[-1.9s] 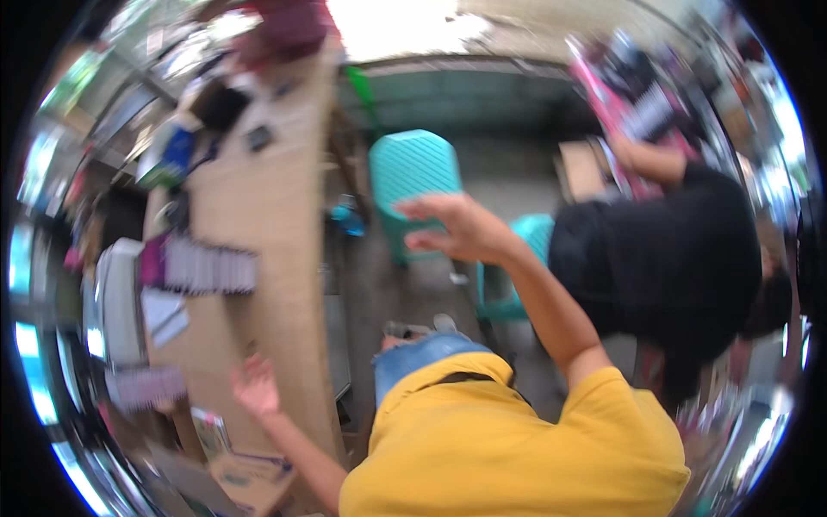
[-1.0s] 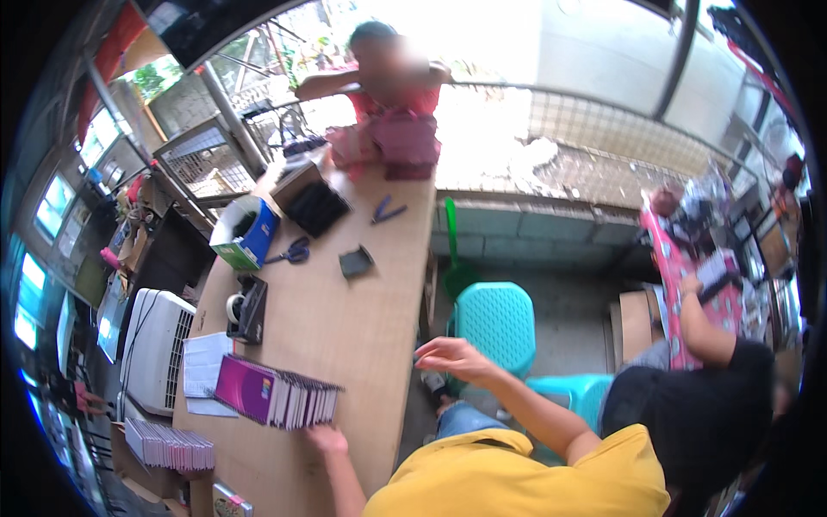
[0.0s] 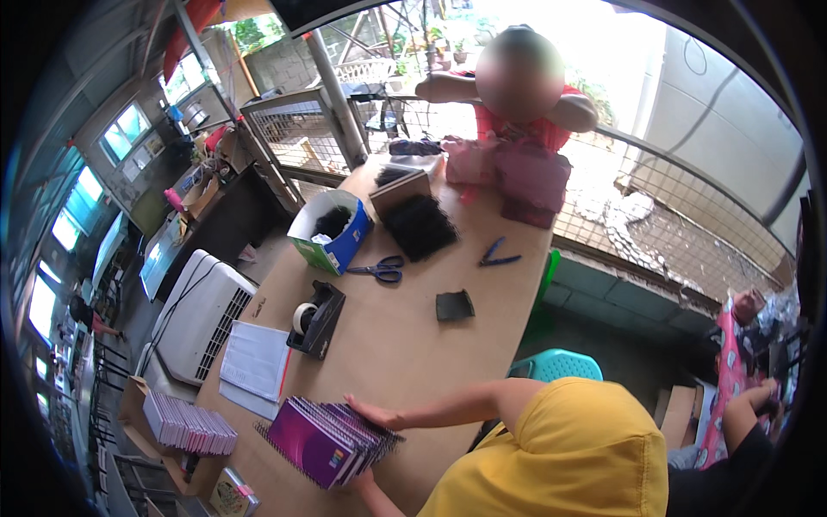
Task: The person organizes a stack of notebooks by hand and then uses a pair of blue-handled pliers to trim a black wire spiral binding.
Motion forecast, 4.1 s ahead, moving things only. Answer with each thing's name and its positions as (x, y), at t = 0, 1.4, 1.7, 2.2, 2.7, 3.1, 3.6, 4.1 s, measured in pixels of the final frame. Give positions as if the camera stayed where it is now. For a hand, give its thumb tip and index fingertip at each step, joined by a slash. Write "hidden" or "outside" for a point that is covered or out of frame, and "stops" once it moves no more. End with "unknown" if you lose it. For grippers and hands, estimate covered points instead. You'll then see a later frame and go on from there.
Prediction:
stack of purple spiral notebooks: (328, 442) (309, 468) (307, 471) (309, 477) (306, 469) (297, 443) (295, 403) (297, 414)
black tape dispenser: (315, 319) (315, 319) (316, 323) (320, 316) (336, 302) stops
left hand: (333, 444)/(338, 432) (332, 491)/(329, 481) (334, 498)/(332, 489) (326, 486)/(325, 478) (318, 460)/(318, 452) (314, 452)/(313, 445) (311, 449)/(310, 442) (329, 454)/(323, 447)
right hand: (348, 397)/(336, 412) (462, 307)/(431, 278) (339, 304)/(331, 277) (338, 281)/(331, 273) (337, 429)/(327, 411) (335, 409)/(335, 385) (341, 379)/(344, 351) (501, 267)/(487, 244)

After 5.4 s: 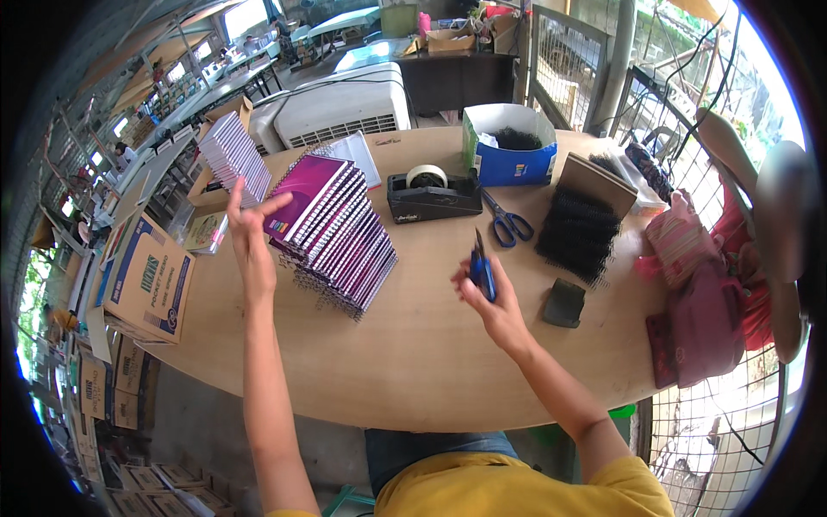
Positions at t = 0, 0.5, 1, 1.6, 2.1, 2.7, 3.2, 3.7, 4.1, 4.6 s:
stack of purple spiral notebooks: (331, 235) (334, 229) (330, 230) (317, 224) (318, 228) (322, 228) (322, 230) (329, 229) (323, 230) (322, 230)
blue-handled pliers: (482, 269) (443, 255) (440, 259) (349, 189) (374, 188) (408, 219) (410, 237) (361, 174) (411, 241) (389, 246)
left hand: (251, 210)/(274, 190) (278, 191)/(290, 182) (241, 184)/(265, 164) (257, 182)/(287, 182) (234, 206)/(265, 184) (227, 235)/(250, 207) (235, 250)/(248, 217) (236, 217)/(259, 190) (291, 294)/(304, 287) (298, 298)/(326, 291)
right hand: (461, 283)/(463, 265) (423, 261)/(430, 249) (414, 274)/(430, 255) (312, 206)/(351, 184) (340, 210)/(371, 185) (378, 233)/(400, 212) (380, 257)/(407, 230) (326, 195)/(367, 169) (386, 246)/(411, 244) (370, 250)/(392, 243)

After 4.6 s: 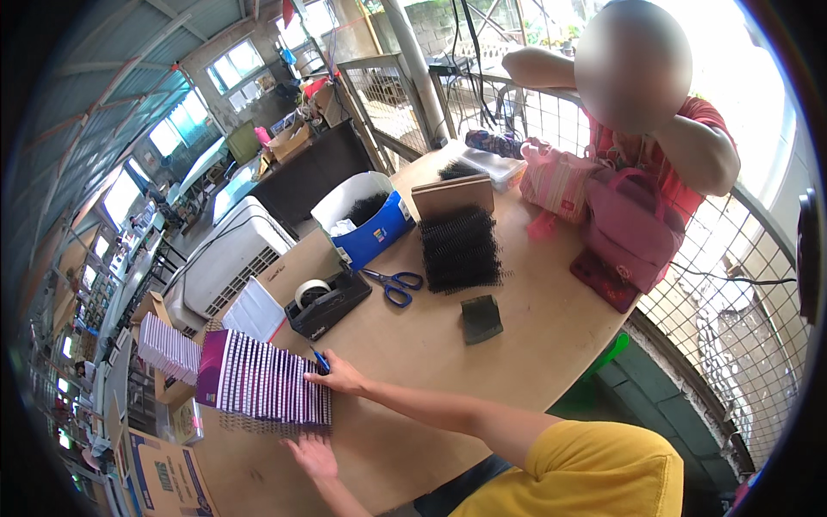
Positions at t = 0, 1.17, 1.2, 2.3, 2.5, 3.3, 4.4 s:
blue-handled pliers: (320, 362) (357, 411) (355, 411) (350, 409) stops
left hand: (280, 441)/(302, 423) (339, 422)/(326, 424) (339, 423)/(326, 424) (336, 422)/(327, 422) (334, 422)/(326, 421) stops
right hand: (305, 375)/(323, 358) (364, 421)/(355, 395) (363, 421)/(355, 395) (359, 420)/(358, 395) (356, 421)/(355, 396) stops

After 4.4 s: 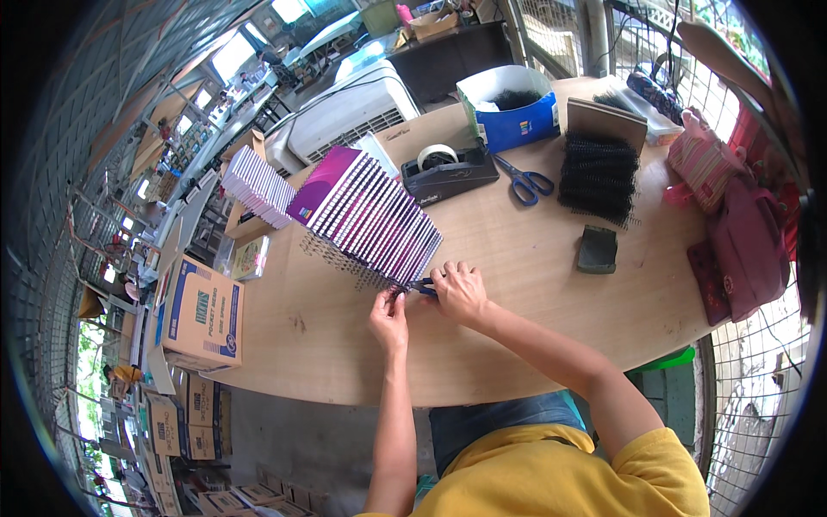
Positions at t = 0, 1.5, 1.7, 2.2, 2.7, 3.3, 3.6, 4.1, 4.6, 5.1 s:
blue-handled pliers: (425, 287) (418, 284) (422, 281) (421, 279) (416, 281) (418, 281) (415, 283) (409, 280) stops
left hand: (400, 295)/(394, 289) (394, 290)/(389, 284) (394, 291)/(389, 285) (392, 290)/(388, 284) (389, 286)/(385, 280) (385, 291)/(384, 283) (376, 299)/(382, 289) (382, 281)/(379, 279) stops
right hand: (427, 300)/(440, 277) (423, 299)/(435, 277) (425, 292)/(436, 269) (423, 292)/(433, 270) (420, 289)/(430, 273) (426, 290)/(434, 274) (419, 290)/(427, 268) (416, 290)/(425, 267) (417, 287)/(428, 273) (414, 289)/(426, 263)

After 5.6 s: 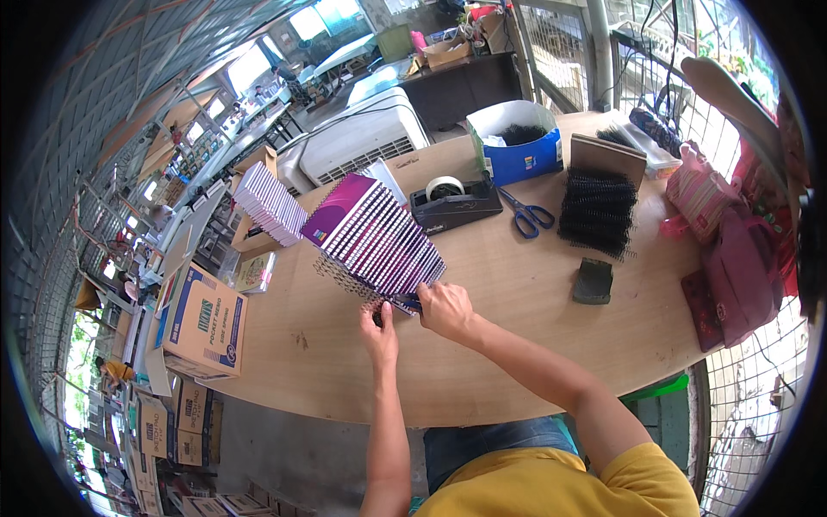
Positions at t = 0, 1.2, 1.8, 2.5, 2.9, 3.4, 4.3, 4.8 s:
blue-handled pliers: (410, 301) (405, 299) (405, 289) (400, 291) (399, 284) stops
bunch of black wire offcuts: (377, 317) (369, 316) (364, 313) (360, 310) (358, 308) (357, 305) stops
left hand: (385, 303)/(383, 302) (377, 302)/(374, 300) (372, 298)/(370, 298) (369, 295)/(364, 296) (369, 292)/(363, 292) stops
right hand: (421, 311)/(428, 297) (410, 308)/(421, 290) (408, 304)/(421, 284) (404, 304)/(416, 283) (405, 299)/(417, 277) stops

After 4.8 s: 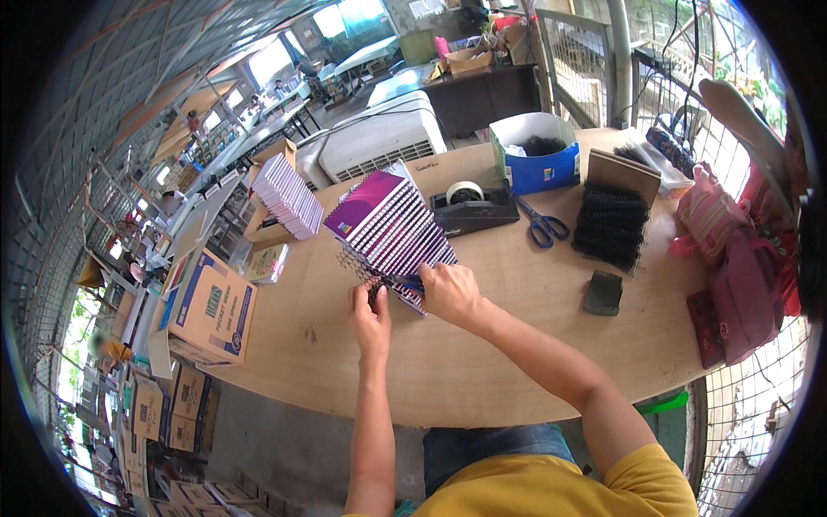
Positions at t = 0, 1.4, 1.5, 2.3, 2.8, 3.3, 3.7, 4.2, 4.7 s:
blue-handled pliers: (410, 282) (431, 277) (475, 269) (510, 281) (516, 272) (418, 273) (407, 271) stops
bunch of black wire offcuts: (373, 296) (365, 308) (378, 315) hidden hidden hidden hidden hidden hidden
left hand: (382, 289)/(375, 285) (374, 293)/(374, 290) (384, 303)/(388, 301) (514, 105)/(510, 117) (511, 279)/(492, 243) (369, 276)/(358, 267) (369, 269)/(364, 268) (366, 270)/(361, 265) (362, 271)/(356, 264)
right hand: (416, 295)/(430, 278) (424, 288)/(441, 274) (459, 278)/(468, 275) (505, 276)/(494, 282) (498, 278)/(504, 268) (419, 287)/(432, 259) (409, 282)/(425, 257) (410, 281)/(429, 259) (404, 283)/(422, 259)

